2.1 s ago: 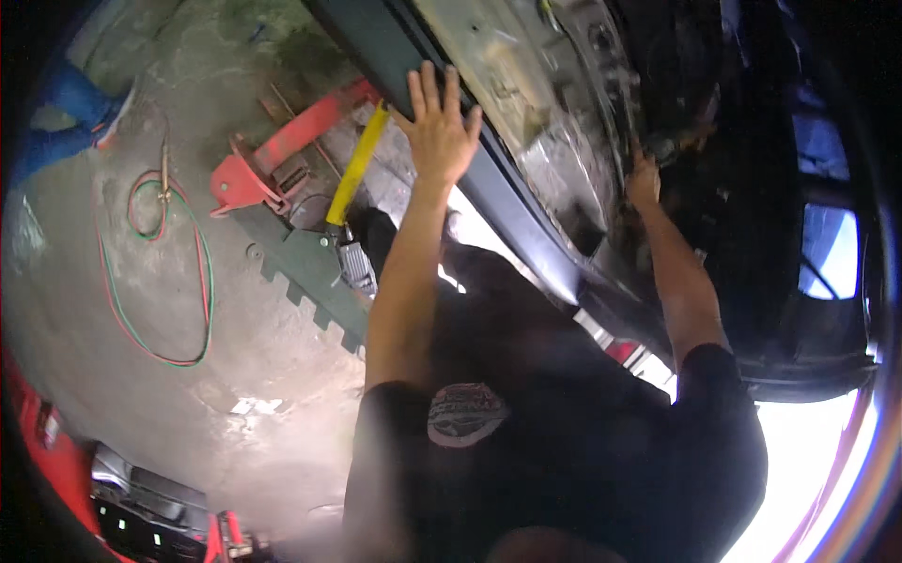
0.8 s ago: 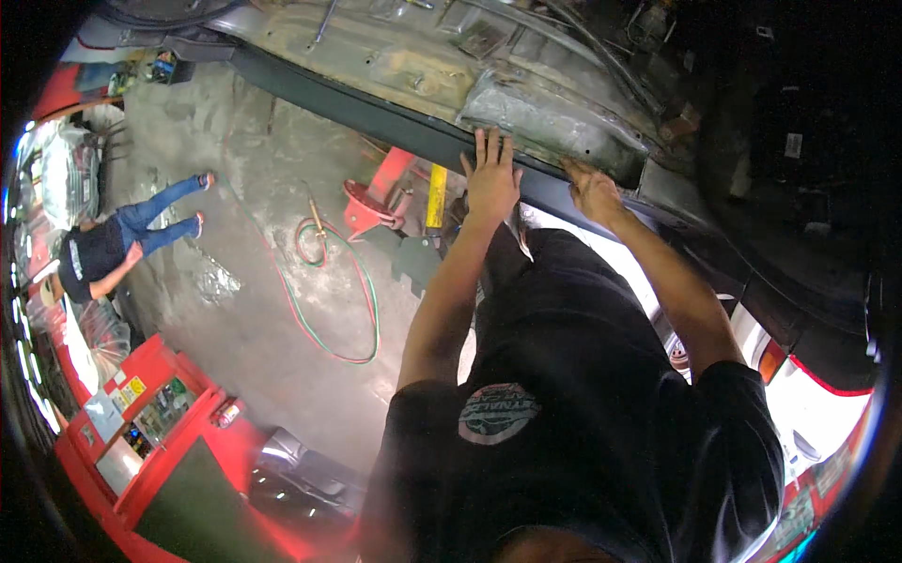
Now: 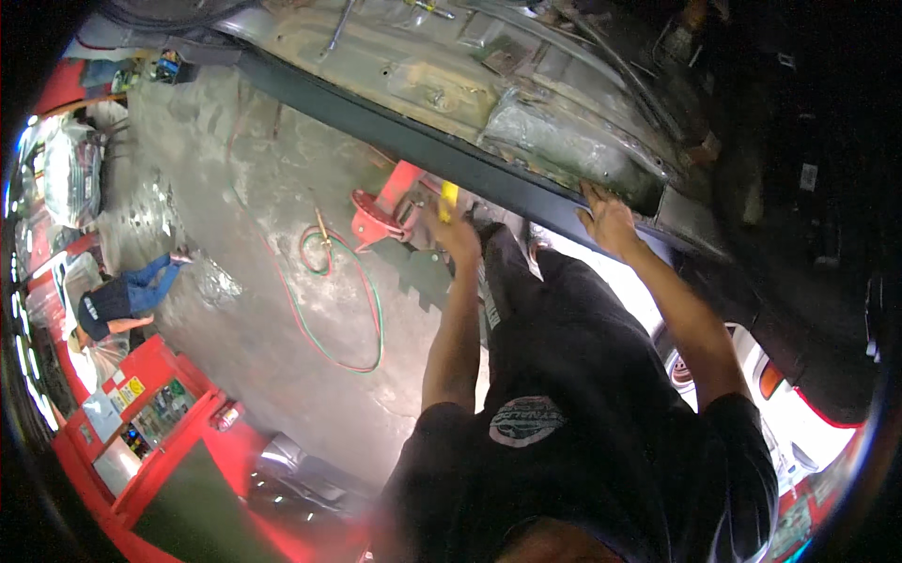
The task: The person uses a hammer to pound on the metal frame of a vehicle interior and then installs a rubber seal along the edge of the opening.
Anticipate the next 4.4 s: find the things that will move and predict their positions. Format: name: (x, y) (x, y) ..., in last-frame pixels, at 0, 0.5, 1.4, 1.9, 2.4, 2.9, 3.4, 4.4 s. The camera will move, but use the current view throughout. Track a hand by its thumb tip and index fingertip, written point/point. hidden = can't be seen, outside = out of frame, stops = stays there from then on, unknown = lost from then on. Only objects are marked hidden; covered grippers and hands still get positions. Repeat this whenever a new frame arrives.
black rubber door seal: (169, 24) (169, 24) (169, 24) (169, 24) (169, 24) (169, 24) (169, 24) (626, 282)
left hand: (452, 204)/(435, 195) (421, 164)/(437, 148) (454, 180)/(470, 161) (497, 153)/(447, 184) (454, 218)/(458, 216) (462, 315)/(463, 312) (450, 251)/(451, 250) (614, 135)/(619, 138)
right hand: (581, 212)/(586, 183) (580, 216)/(587, 183) (585, 222)/(582, 179) (578, 238)/(585, 190) (616, 226)/(613, 196) (692, 132)/(708, 115) (686, 142)/(693, 138) (624, 296)/(643, 268)

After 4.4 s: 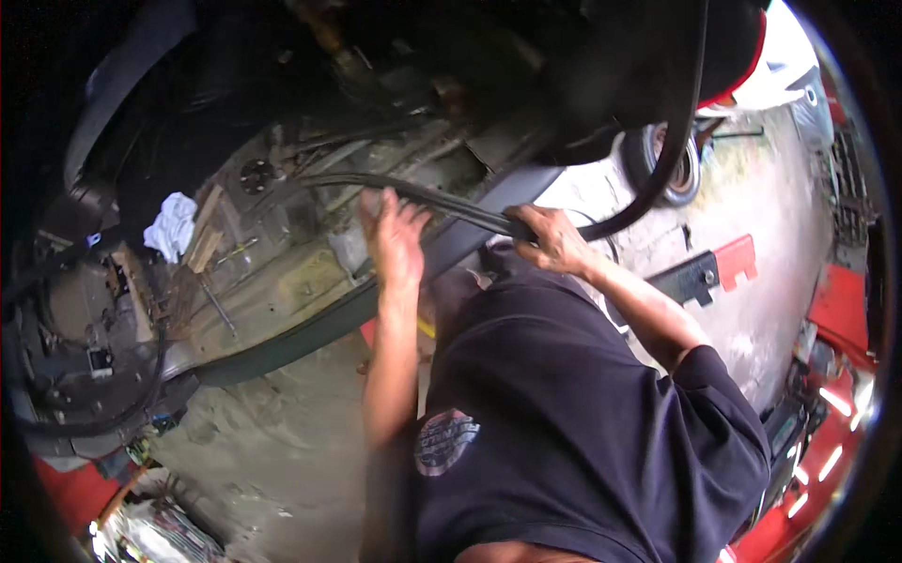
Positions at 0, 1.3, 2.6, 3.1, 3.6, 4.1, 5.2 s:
black rubber door seal: (524, 229) (538, 199) (515, 185) (508, 196) (501, 197) (497, 190) (494, 203)
left hand: (379, 196)/(388, 187) (407, 288)/(410, 277) (397, 261)/(400, 252) (403, 265)/(406, 256) (410, 270)/(412, 261) (404, 257)/(409, 249) (413, 276)/(419, 270)
right hand: (526, 246)/(512, 216) (660, 49)/(681, 72) (639, 83)/(648, 88) (606, 98)/(615, 101) (593, 106)/(596, 112) (582, 125)/(586, 126) (570, 128)/(575, 127)

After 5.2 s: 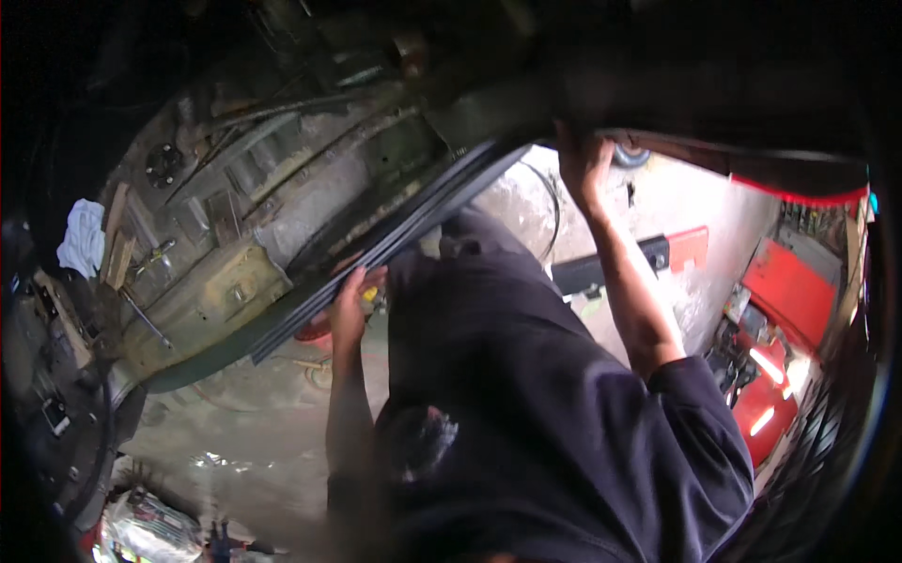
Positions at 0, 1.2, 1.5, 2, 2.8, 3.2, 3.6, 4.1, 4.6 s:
black rubber door seal: (451, 190) (448, 194) (434, 189) (430, 199) (422, 205) (415, 206) (406, 209) (402, 212) (392, 215)
left hand: (357, 269)/(362, 259) (348, 265)/(366, 263) (330, 263)/(346, 258) (346, 270)/(363, 264) (353, 274)/(371, 263) (358, 270)/(369, 259) (359, 265)/(367, 255) (356, 259)/(370, 251) (351, 249)/(357, 248)
right hand: (560, 123)/(564, 120) (546, 120)/(550, 120) (530, 128)/(534, 121) (522, 129)/(524, 135) (485, 145)/(486, 151) (468, 151)/(473, 161) (461, 155)/(466, 172) (444, 167)/(451, 187) (422, 184)/(429, 198)

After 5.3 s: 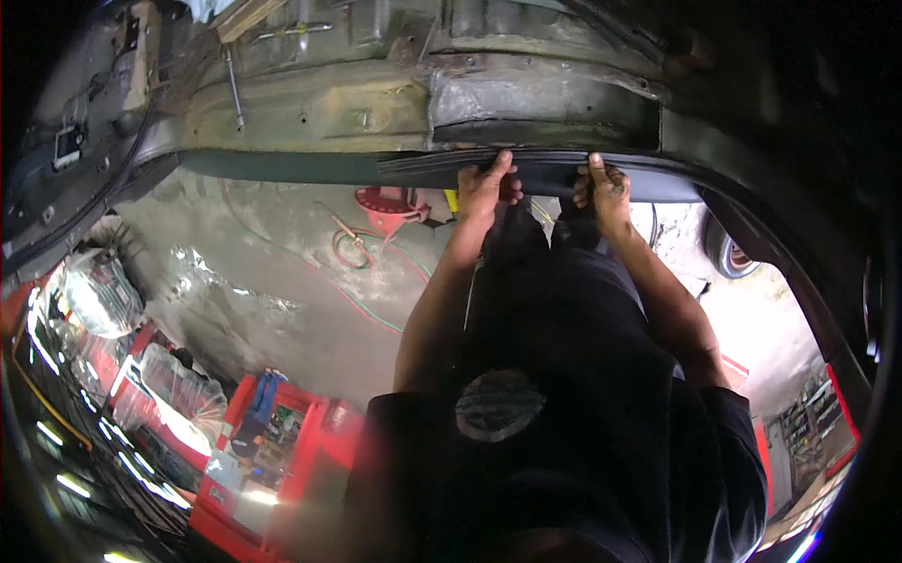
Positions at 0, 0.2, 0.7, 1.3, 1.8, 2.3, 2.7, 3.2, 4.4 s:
black rubber door seal: (547, 155) (527, 155) (507, 154) (480, 152) (520, 155) (514, 150) (520, 150) (513, 152) (586, 150)
left hand: (503, 152)/(506, 169) (479, 153)/(491, 172) (425, 156)/(445, 172) (380, 144)/(396, 161) (468, 141)/(480, 164) (506, 174)/(490, 143) (508, 163)/(500, 141) (506, 163)/(498, 141) (577, 158)/(563, 130)
right hand: (591, 154)/(579, 172) (582, 153)/(569, 171) (577, 150)/(561, 169) (574, 146)/(561, 165) (572, 146)/(560, 165) (534, 166)/(538, 134) (531, 162)/(538, 140) (530, 165)/(527, 139) (606, 163)/(609, 140)

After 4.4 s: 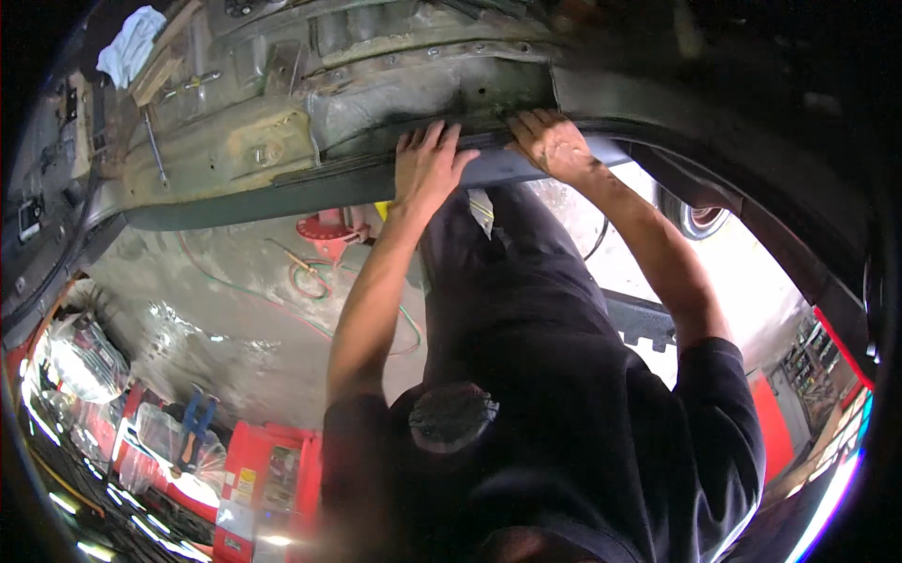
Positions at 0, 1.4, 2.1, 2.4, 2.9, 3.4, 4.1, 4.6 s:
black rubber door seal: (486, 138) (495, 117) (477, 108) (477, 108) (477, 108) (185, 38) (227, 188) (237, 147)
left hand: (476, 149)/(456, 123) (477, 267)/(459, 255) (367, 333)/(365, 323) (305, 371)/(305, 364) (307, 358)/(312, 355) (220, 323)/(222, 318) (66, 288)/(58, 272) (57, 277)/(52, 276)
right hand: (514, 147)/(514, 122) (537, 121)/(549, 99) (563, 109)/(564, 85) (361, 261)/(343, 237) (179, 229)/(171, 211) (103, 124)/(111, 125) (88, 326)/(80, 308) (258, 297)/(277, 271)

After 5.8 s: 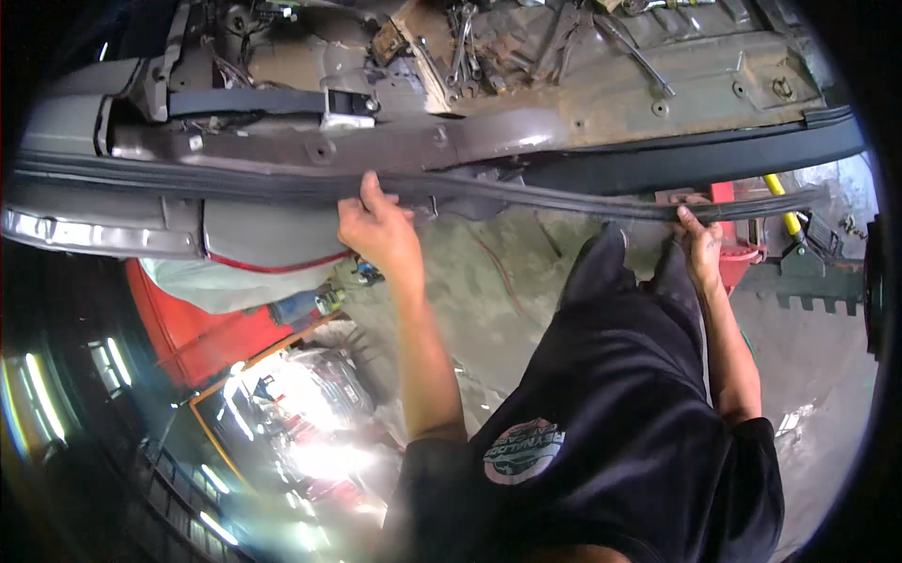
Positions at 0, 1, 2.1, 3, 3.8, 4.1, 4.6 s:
black rubber door seal: (521, 196) (542, 169) (566, 161) (608, 164) (615, 161) (613, 173) (610, 179)
left hand: (370, 169)/(378, 192) (435, 161)/(449, 180) (490, 151)/(509, 171) (551, 152)/(559, 162) (584, 147)/(596, 163) stops
right hand: (682, 205)/(681, 195) (657, 181)/(657, 170) (655, 167)/(656, 159) (659, 143)/(660, 149) (631, 149)/(639, 161) (637, 153)/(635, 162) (622, 151)/(621, 167)

